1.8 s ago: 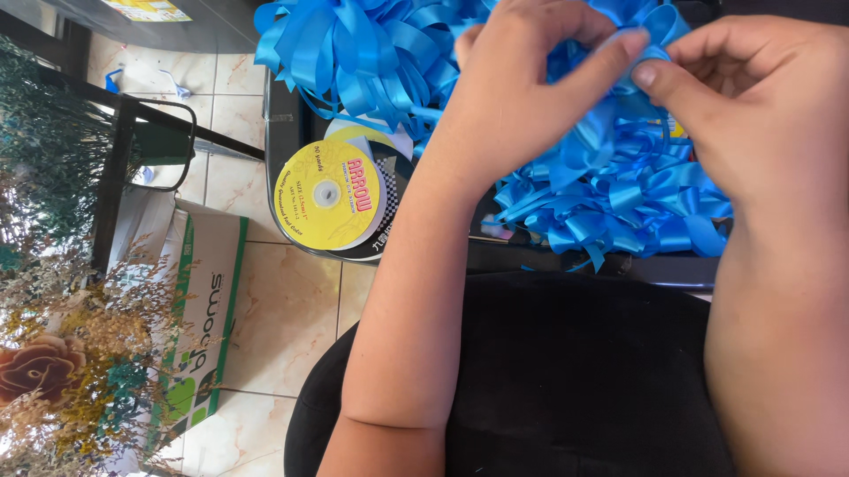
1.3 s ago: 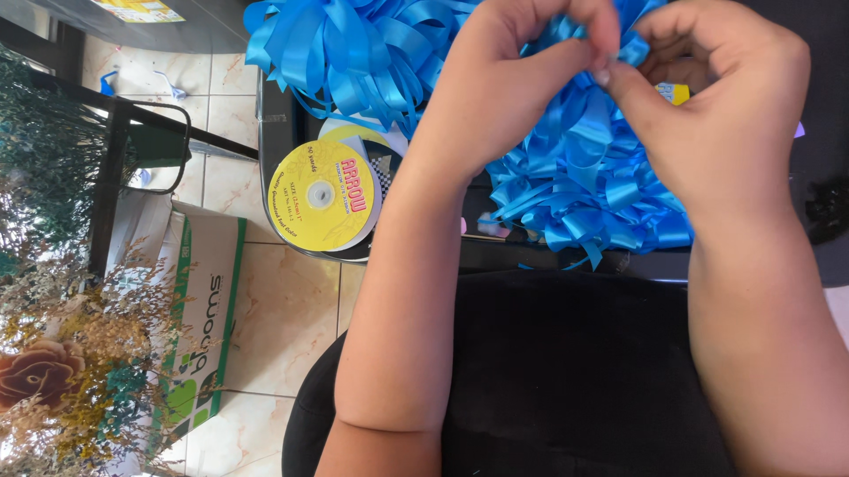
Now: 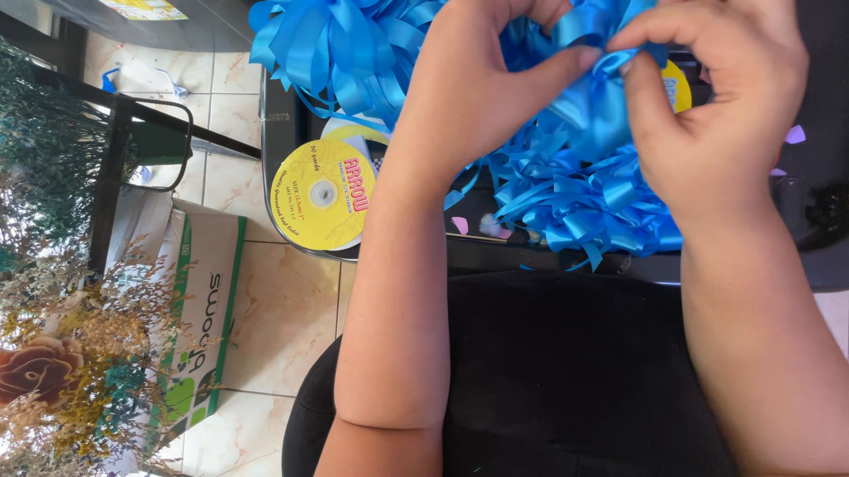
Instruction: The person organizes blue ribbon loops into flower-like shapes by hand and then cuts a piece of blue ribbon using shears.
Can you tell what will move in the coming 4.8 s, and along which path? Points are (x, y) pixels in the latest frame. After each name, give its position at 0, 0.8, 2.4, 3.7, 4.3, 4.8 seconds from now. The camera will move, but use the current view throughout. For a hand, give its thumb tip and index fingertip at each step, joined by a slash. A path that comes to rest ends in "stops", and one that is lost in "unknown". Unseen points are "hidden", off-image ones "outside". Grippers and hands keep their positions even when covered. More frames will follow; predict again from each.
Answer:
bunch of blue ribbon bows: (584, 80) (543, 92) (551, 86) (612, 66) (607, 84) (570, 92)
left hand: (588, 55)/(564, 40) (527, 42)/(566, 59) (559, 18)/(560, 7) (594, 49)/(574, 18) (616, 27)/(595, 39) (574, 19)/(577, 30)
right hand: (637, 54)/(618, 47) (578, 83)/(575, 50) (606, 76)/(568, 40) (669, 28)/(676, 39) (642, 31)/(653, 31) (600, 60)/(609, 46)

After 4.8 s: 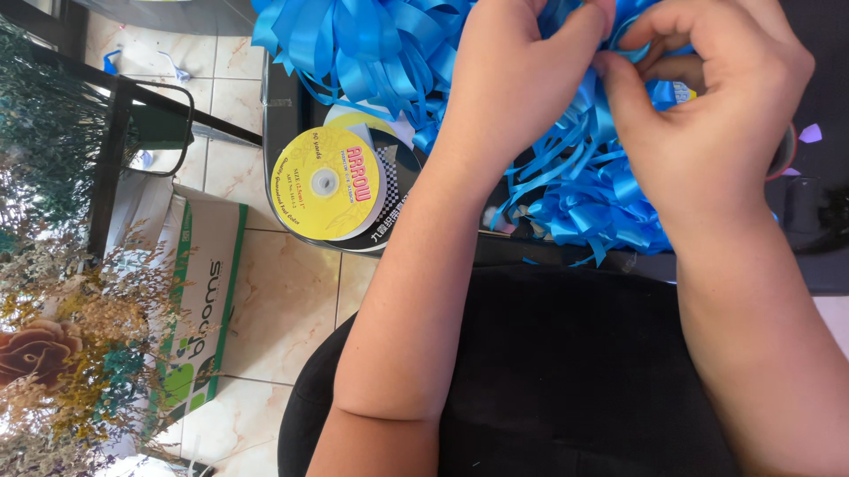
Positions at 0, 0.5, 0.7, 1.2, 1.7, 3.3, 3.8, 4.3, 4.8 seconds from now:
bunch of blue ribbon bows: (584, 86) (581, 40) (584, 39) (563, 48) (518, 44) (452, 24) (526, 53) (601, 82) (610, 96)
blue ribbon bow: (630, 199) (630, 199) (654, 157) (627, 97) (600, 111) (600, 111) (575, 121) (620, 142) (616, 136)
left hand: (592, 9)/(595, 21) outside outside/(505, 2) (482, 12)/(468, 33) outside/(455, 16) outside unknown
right hand: (616, 54)/(627, 39) (652, 185)/(671, 105) (642, 180)/(642, 127) (700, 85)/(737, 28) (622, 112)/(623, 72) (579, 119)/(596, 117) (634, 92)/(638, 73) (695, 73)/(652, 53) (677, 52)/(708, 31)

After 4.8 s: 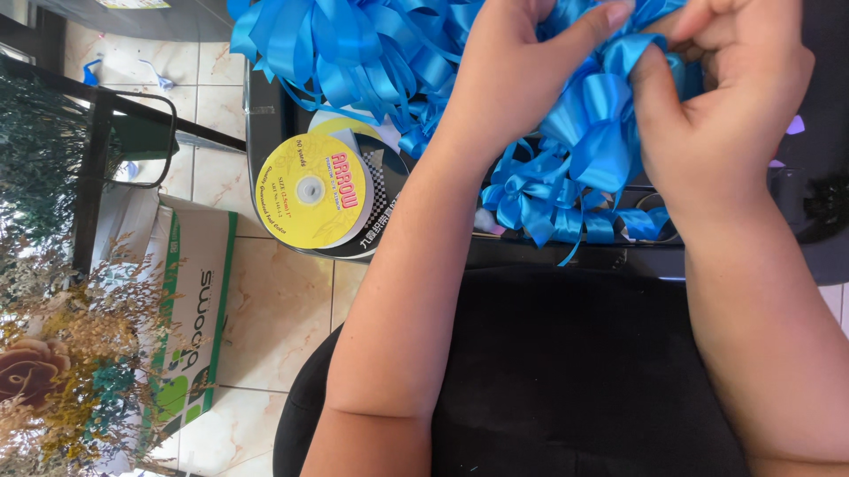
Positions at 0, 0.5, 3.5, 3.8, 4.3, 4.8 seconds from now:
bunch of blue ribbon bows: (590, 93) (589, 97) (550, 88) (566, 113) (607, 101) (631, 92)
left hand: (624, 7)/outside (630, 4)/outside outside (564, 39)/(587, 29) (602, 33)/outside (630, 40)/(663, 0)
right hand: (655, 47)/(683, 25) (645, 62)/(634, 12) (614, 107)/(591, 86) (613, 97)/(590, 67) (668, 54)/(642, 30) (660, 13)/(679, 22)

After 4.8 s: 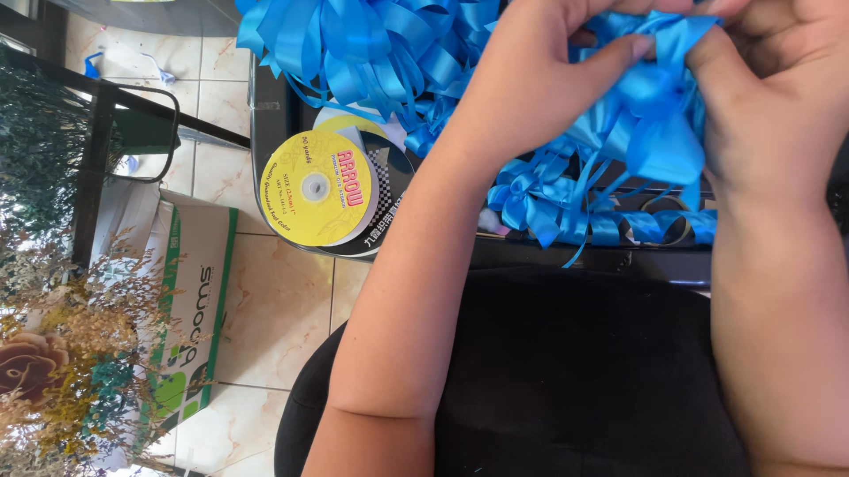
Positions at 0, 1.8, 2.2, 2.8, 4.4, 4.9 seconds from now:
bunch of blue ribbon bows: (643, 93) hidden (639, 95) hidden (546, 59) (676, 72)
long blue ribbon strip: (639, 227) (645, 219) (732, 94) (723, 94) (744, 12) (762, 205)
right hand: (674, 14)/(694, 23) (646, 208)/(646, 204) (725, 51)/(728, 54) (766, 84)/(762, 50) unknown

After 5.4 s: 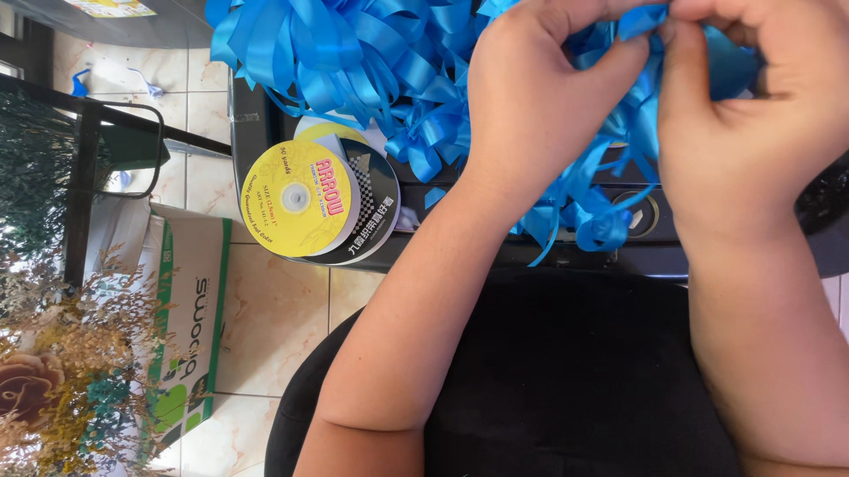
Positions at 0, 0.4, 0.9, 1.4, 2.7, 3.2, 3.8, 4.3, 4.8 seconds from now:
bunch of blue ribbon bows: (630, 86) hidden hidden hidden (619, 147) (687, 150) (714, 151) (704, 145) (704, 145)
small blue ribbon bow: (544, 212) (544, 212) (544, 212) (544, 212) (544, 212) (544, 212) (517, 164) (457, 120) (457, 120)
long blue ribbon strip: (604, 219) (600, 209) (597, 209) (674, 131) (727, 183) hidden hidden hidden hidden
blue ribbon bow: hidden hidden hidden hidden hidden hidden (563, 63) (563, 63) (541, 64)
left hand: (634, 39)/(649, 12) (607, 9)/(621, 17) (607, 18)/(614, 18) (562, 32)/(550, 59) (650, 9)/(647, 27) unknown
right hand: (696, 13)/(686, 15) (680, 66)/(634, 10) (635, 94)/(591, 28) (665, 78)/(617, 46) (664, 85)/(742, 86) unknown

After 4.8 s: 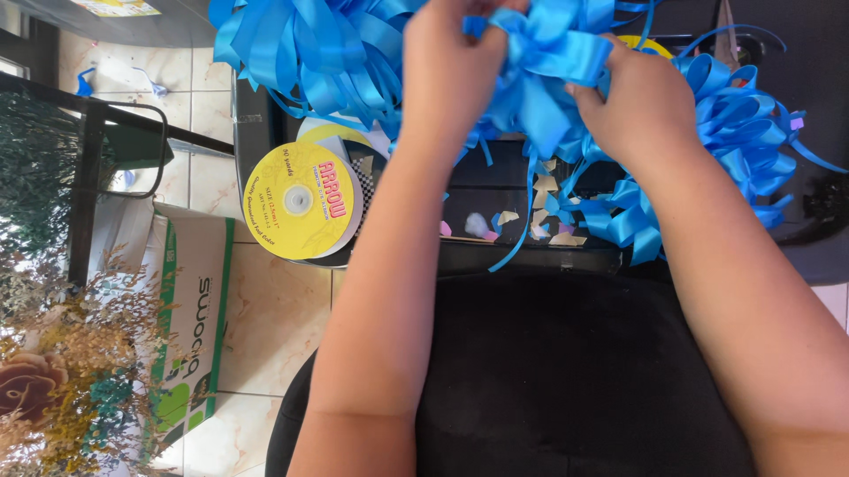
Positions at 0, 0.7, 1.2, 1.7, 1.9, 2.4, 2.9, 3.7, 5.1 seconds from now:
blue ribbon bow: (547, 66) (507, 61) (542, 42) (519, 35) (580, 82) (557, 73) (515, 91) (566, 104) (536, 77)
blue ribbon bow: (562, 118) (568, 113) (566, 118) (624, 57) (646, 43) (620, 115) (611, 79) (636, 22) (638, 24)
left hand: (496, 22)/outside (458, 44)/(480, 13) outside/(423, 15) (449, 22)/outside (507, 49)/(517, 12) (471, 43)/(474, 13) (471, 71)/(511, 34) (510, 75)/(556, 30) (462, 82)/(518, 27)
right hand: (572, 85)/(588, 54) (614, 68)/(619, 43) (612, 83)/(607, 58) (664, 19)/(668, 7) (684, 11)/(681, 6) (631, 30)/outside (639, 11)/outside (586, 56)/(596, 66) outside

